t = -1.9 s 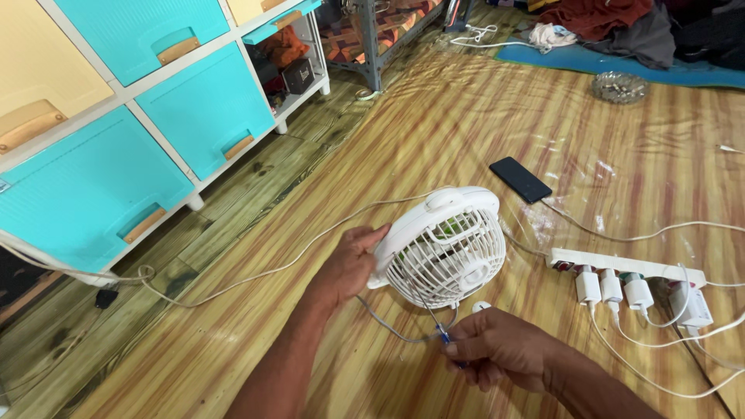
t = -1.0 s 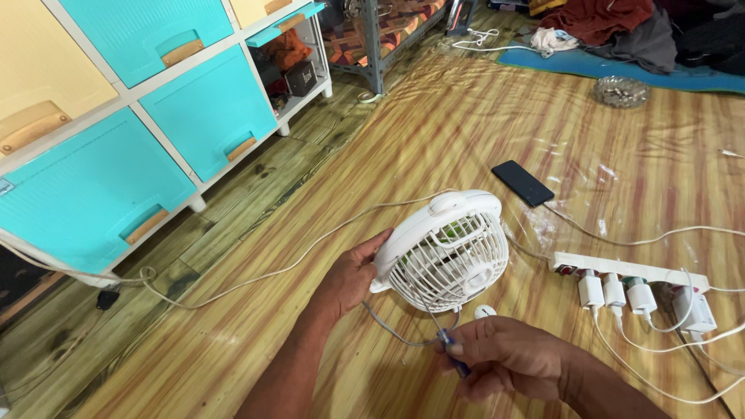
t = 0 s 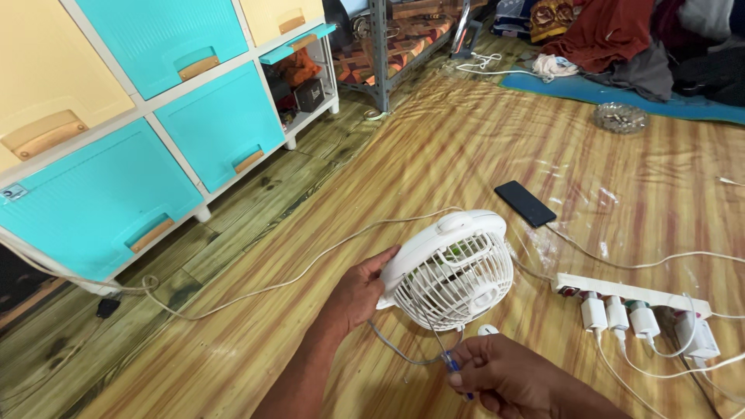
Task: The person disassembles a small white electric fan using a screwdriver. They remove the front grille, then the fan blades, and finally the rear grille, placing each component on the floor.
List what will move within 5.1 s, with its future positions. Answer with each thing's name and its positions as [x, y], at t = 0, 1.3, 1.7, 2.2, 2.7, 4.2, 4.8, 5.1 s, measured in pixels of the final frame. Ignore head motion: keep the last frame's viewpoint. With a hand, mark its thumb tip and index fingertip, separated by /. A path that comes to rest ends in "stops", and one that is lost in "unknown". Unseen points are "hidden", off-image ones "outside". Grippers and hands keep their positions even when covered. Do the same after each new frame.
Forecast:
blue-handled screwdriver: [449, 361] [449, 364] [461, 362] [458, 350] [461, 358] [473, 395] [481, 286] [493, 290]
white and green front fan grille: [431, 232] [432, 233] [431, 232] [432, 231] [431, 231] [425, 234] [442, 220] [452, 219]
left hand: [389, 281]/[399, 249] [383, 286]/[396, 251] [383, 288]/[395, 251] [383, 290]/[394, 252] [383, 289]/[396, 250] [398, 312]/[408, 330] [425, 244]/[410, 222] [448, 231]/[445, 209]
right hand: [449, 380]/[452, 373] [441, 384]/[452, 386] [442, 339]/[434, 349] [438, 319]/[439, 339] [428, 316]/[437, 335] [426, 336]/[427, 353] [484, 302]/[476, 294] [493, 300]/[493, 300]

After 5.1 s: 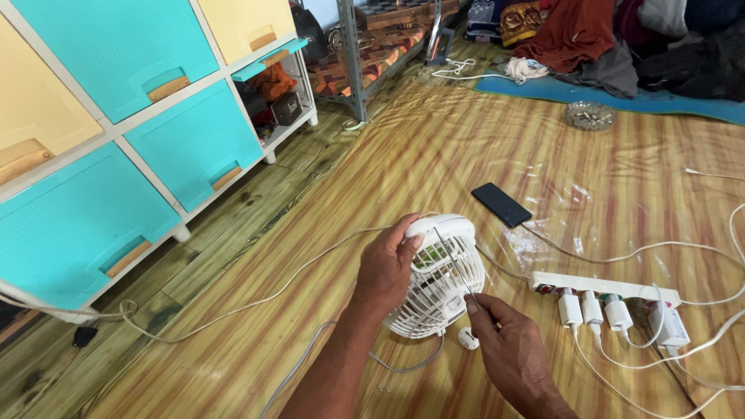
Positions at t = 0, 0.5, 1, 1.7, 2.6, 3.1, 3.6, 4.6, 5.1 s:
small white electric fan: [431, 277] [427, 275] [419, 275] [413, 274] stops
blue-handled screwdriver: [468, 292] [466, 293] [465, 285] [445, 284] [445, 304] [438, 302] [445, 309] [434, 326] [440, 315]
white and green front fan grille: [426, 225] [423, 222] [422, 220] [418, 224] [420, 223] [417, 221] stops
left hand: [420, 237]/[416, 215] [412, 230]/[411, 215] [404, 225]/[406, 210] [398, 229]/[399, 214] [414, 255]/[395, 222] [428, 257]/[400, 215] [390, 242]/[390, 238] [385, 243]/[386, 224] [389, 241]/[387, 220]
right hand: [468, 302]/[470, 302] [460, 296]/[461, 298] [468, 273]/[444, 276] [449, 288]/[442, 298] [431, 299]/[438, 283] [443, 287]/[427, 289] [443, 292]/[428, 303] [434, 314]/[422, 320] [449, 328]/[434, 327]

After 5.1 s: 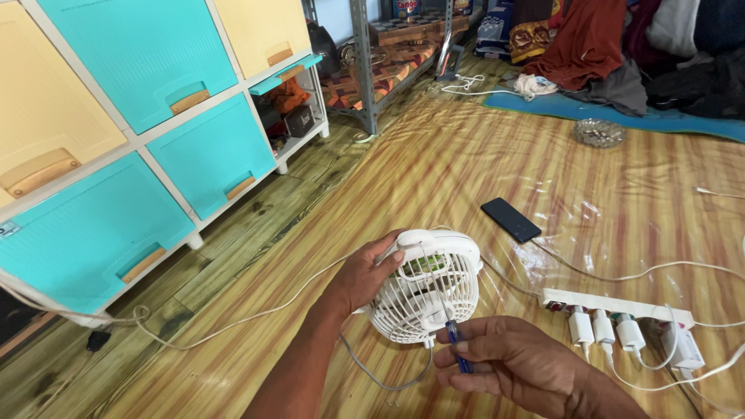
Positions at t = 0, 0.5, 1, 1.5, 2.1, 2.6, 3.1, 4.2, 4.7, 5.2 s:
small white electric fan: [423, 286] [419, 286] [419, 287] [420, 286] [418, 287] [419, 287] [419, 287] [413, 291] [411, 297] [421, 293]
blue-handled screwdriver: [453, 332] [453, 328] [461, 329] [468, 325] [461, 325] [464, 325] [466, 320] [439, 240] [430, 241] [420, 227]
white and green front fan grille: [425, 235] [418, 235] [419, 236] [417, 232] [415, 234] [415, 234] [414, 231] [401, 244] [397, 248] [392, 258]
left hand: [402, 256]/[399, 235] [404, 235]/[402, 246] [405, 237]/[406, 238] [400, 232]/[401, 239] [395, 246]/[393, 246] [397, 245]/[396, 245] [394, 240]/[397, 242] [384, 241]/[385, 236] [386, 244]/[385, 237] [400, 246]/[382, 230]
right hand: [462, 345]/[446, 344] [460, 336]/[448, 340] [459, 341]/[452, 340] [462, 334]/[458, 335] [458, 325]/[454, 333] [450, 331]/[461, 336] [455, 328]/[457, 328] [415, 264]/[431, 246] [404, 244]/[427, 241] [410, 236]/[425, 221]

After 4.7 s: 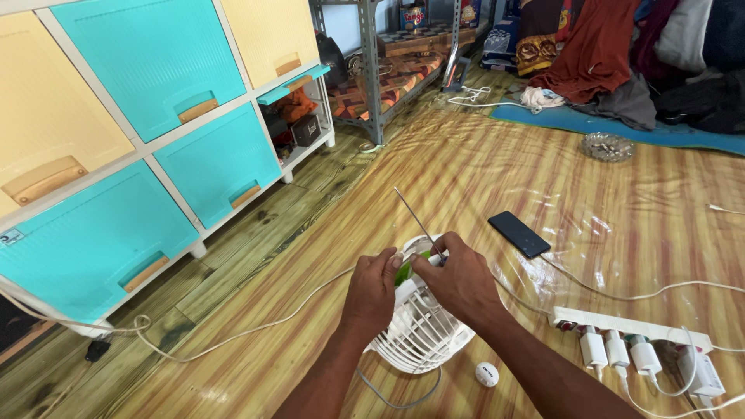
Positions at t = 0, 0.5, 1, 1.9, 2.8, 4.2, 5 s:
small white electric fan: [420, 314] [431, 310] [437, 311] [457, 310] [432, 302] [423, 303] [414, 329]
blue-handled screwdriver: [441, 257] [431, 242] [442, 238] [448, 227] [446, 238] [478, 274] [466, 289]
white and green front fan grille: [406, 263] [402, 273] [404, 273] [404, 303] [401, 279] [386, 279] [375, 305]
left hand: [395, 259]/[394, 251] [409, 261]/[392, 244] [420, 263]/[396, 248] [429, 310]/[398, 278] [400, 316]/[388, 276] [392, 261]/[396, 254] [360, 296]/[355, 291]
right hand: [415, 260]/[438, 257] [420, 252]/[436, 237] [435, 247]/[446, 236] [435, 234]/[444, 229] [430, 245]/[433, 230] [451, 265]/[478, 261] [446, 285]/[471, 284]

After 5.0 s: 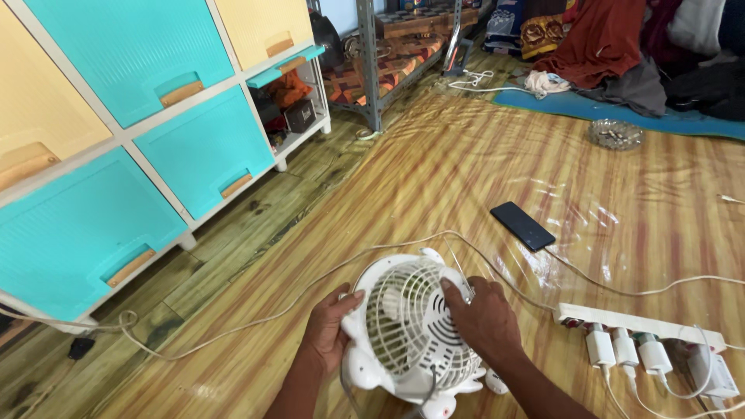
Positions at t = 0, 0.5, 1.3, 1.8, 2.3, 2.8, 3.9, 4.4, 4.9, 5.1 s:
small white electric fan: [413, 327] [428, 311] [428, 286] [423, 286] [425, 285] [415, 262] [430, 281] [432, 286] [435, 289] [436, 293]
blue-handled screwdriver: [468, 286] [492, 280] [449, 284] [434, 289] [409, 287] [429, 306] [443, 350] [442, 357] [445, 362] [452, 377]
white and green front fan grille: [372, 303] [391, 290] [418, 262] [410, 263] [413, 262] [399, 224] [419, 242] [422, 246] [425, 249] [428, 253]
left hand: [357, 293]/[352, 287] [382, 295]/[380, 272] [383, 276]/[373, 255] [375, 270]/[369, 250] [377, 269]/[368, 248] [382, 259]/[370, 222] [402, 275]/[397, 237] [407, 282]/[401, 241] [409, 286]/[401, 243] [412, 291]/[407, 248]
right hand: [447, 282]/[473, 281] [472, 271]/[486, 281] [440, 294]/[446, 269] [431, 295]/[430, 278] [412, 300]/[414, 301] [428, 291]/[411, 300] [436, 366]/[432, 365] [447, 372]/[453, 371] [437, 380]/[446, 369] [441, 363]/[437, 368]

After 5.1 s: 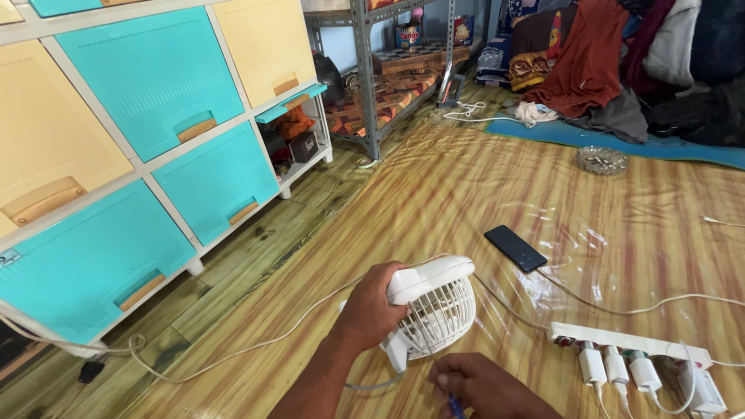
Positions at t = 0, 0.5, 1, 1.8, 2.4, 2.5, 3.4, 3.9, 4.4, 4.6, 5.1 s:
small white electric fan: [431, 311] [437, 313] [437, 313] [439, 316] [436, 329] [434, 330] [449, 347] [453, 367] stops
blue-handled screwdriver: [449, 396] [450, 393] [454, 395] [454, 395] hidden hidden hidden [598, 390] hidden hidden hidden
white and green front fan grille: [424, 274] [431, 280] [430, 280] [432, 281] [427, 274] [422, 272] [417, 271] [422, 273] [424, 281] [423, 283] [409, 288]
left hand: [409, 310]/[403, 269] [418, 316]/[411, 273] [416, 318]/[406, 266] [412, 332]/[413, 279] [411, 282]/[410, 271] [405, 283]/[404, 271] [392, 274]/[393, 264] [395, 285]/[397, 273] [398, 298]/[400, 285] [400, 300]/[400, 288] [391, 295]/[394, 283]
right hand: [438, 382]/[435, 388] [434, 367]/[432, 371] [436, 363]/[436, 368] [436, 363]/[435, 372] [447, 392]/[445, 388] [449, 394]/[447, 391] [479, 407]/[469, 398] [516, 407]/[518, 407] [476, 347]/[478, 354] [448, 343]/[448, 325] [426, 293]/[431, 258]

